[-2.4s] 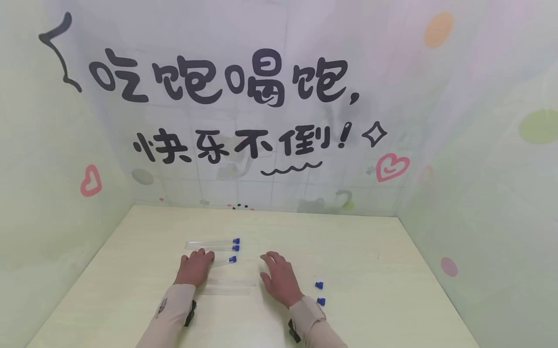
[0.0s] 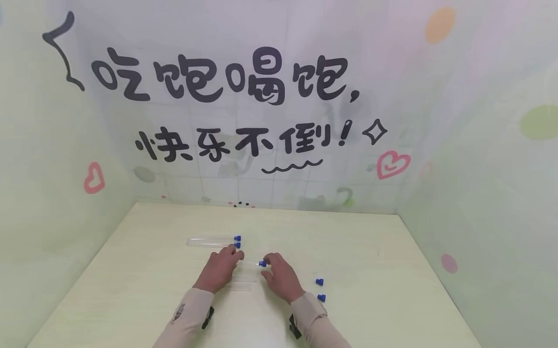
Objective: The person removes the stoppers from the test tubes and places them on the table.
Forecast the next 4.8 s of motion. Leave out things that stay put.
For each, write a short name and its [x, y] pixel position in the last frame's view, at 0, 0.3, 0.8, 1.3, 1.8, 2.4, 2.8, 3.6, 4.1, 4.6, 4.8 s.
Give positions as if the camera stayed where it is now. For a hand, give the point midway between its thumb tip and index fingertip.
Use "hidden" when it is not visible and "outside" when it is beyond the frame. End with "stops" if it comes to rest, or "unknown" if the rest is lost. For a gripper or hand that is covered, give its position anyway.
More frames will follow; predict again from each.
clear test tube: [240, 263] [244, 266] [247, 268] [247, 270] [248, 269] [249, 266] [248, 264] [231, 258] [227, 261] stops
blue stopper: [262, 264] [268, 269] [272, 270] [272, 271] [273, 269] [274, 268] [275, 265] [306, 261] [316, 264] [319, 268] [318, 268]
left hand: [231, 263] [235, 266] [236, 270] [237, 272] [238, 273] [240, 267] [240, 265] [225, 259] [222, 261] stops
right hand: [255, 265] [258, 271] [262, 272] [264, 273] [264, 272] [265, 270] [265, 268] [297, 261] [308, 263] [311, 266] [311, 266]

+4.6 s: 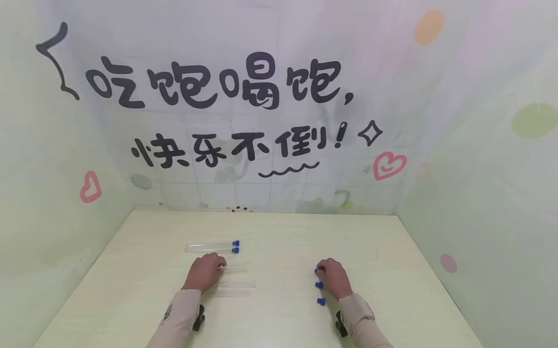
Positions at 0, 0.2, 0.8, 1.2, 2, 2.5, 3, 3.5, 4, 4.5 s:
left hand: [216, 269] [217, 269] [217, 268] [219, 265] [217, 255] [211, 250] [213, 250] [214, 247] [211, 245] [207, 246]
right hand: [309, 269] [310, 269] [309, 265] [306, 260] [286, 254] [273, 253] [268, 255] [263, 254] [261, 252] [260, 249]

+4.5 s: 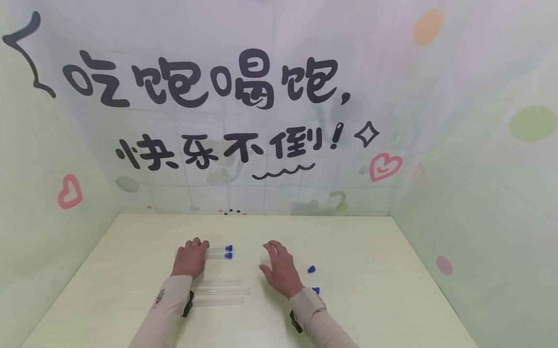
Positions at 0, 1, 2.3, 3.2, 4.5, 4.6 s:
clear test tube: [202, 256] [204, 258] [216, 256] [236, 256] [243, 261] [243, 262]
blue stopper: [228, 255] [229, 257] [240, 255] [260, 256] [268, 261] [268, 261]
left hand: [198, 252] [198, 253] [208, 256] [227, 257] [231, 265] [232, 264]

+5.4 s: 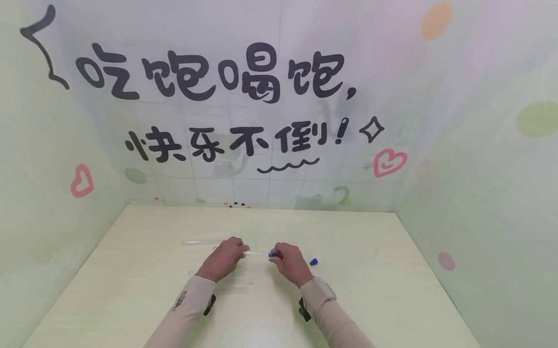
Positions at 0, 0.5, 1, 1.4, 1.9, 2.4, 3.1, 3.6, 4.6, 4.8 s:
clear test tube: [248, 252] [248, 252] [248, 250] [239, 247] [229, 248] [223, 252] [220, 256] stops
blue stopper: [273, 254] [274, 253] [278, 250] [291, 245] [308, 242] [313, 246] [313, 250] [313, 251] hidden hidden
left hand: [239, 255] [240, 253] [238, 251] [229, 248] [222, 249] [216, 253] [213, 256] [212, 257] [205, 236] [203, 236]
right hand: [263, 257] [264, 254] [268, 250] [281, 247] [297, 243] [302, 246] [304, 252] [304, 251] [290, 232] [286, 232]

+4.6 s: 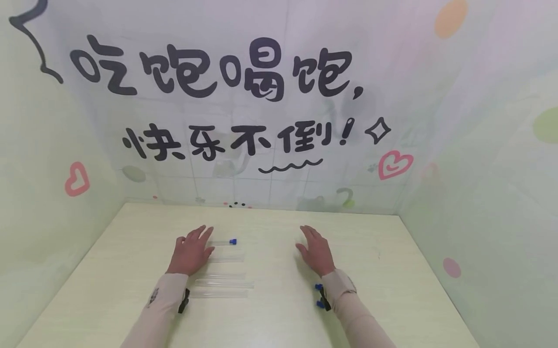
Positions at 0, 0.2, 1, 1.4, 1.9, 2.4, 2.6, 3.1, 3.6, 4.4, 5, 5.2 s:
clear test tube: [207, 244] [207, 244] [208, 243] [208, 246] [210, 243] [219, 242] [224, 244] [236, 248] [240, 251] [246, 253] stops
blue stopper: [233, 242] [233, 242] [233, 242] [232, 246] [233, 244] [243, 243] [248, 246] [260, 250] [265, 252] [272, 253] stops
left hand: [204, 237] [202, 237] [202, 243] [200, 246] [200, 245] [209, 243] [215, 245] [226, 248] [231, 252] [234, 256] stops
right hand: [291, 234] [287, 235] [275, 236] [271, 238] [265, 241] [261, 243] [259, 245] [255, 249] [256, 253] [261, 255] stops

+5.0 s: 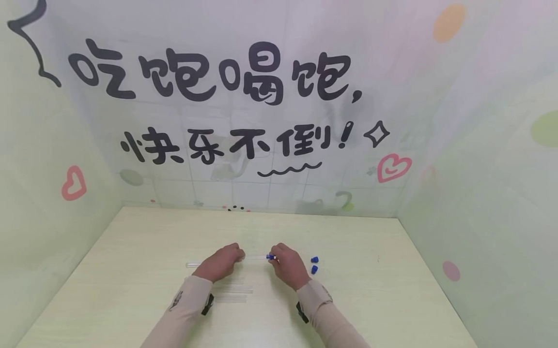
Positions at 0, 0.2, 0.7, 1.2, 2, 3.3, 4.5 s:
clear test tube: [245, 256] [245, 256] [247, 255] [247, 255] [247, 254] [248, 252] [225, 244]
blue stopper: [271, 257] [271, 257] [273, 257] [275, 257] [273, 256] [276, 255] [308, 240]
left hand: [232, 263] [234, 261] [236, 259] [238, 257] [236, 258] [238, 253] [215, 245]
right hand: [263, 259] [263, 259] [264, 262] [266, 263] [266, 257] [266, 257] [298, 243]

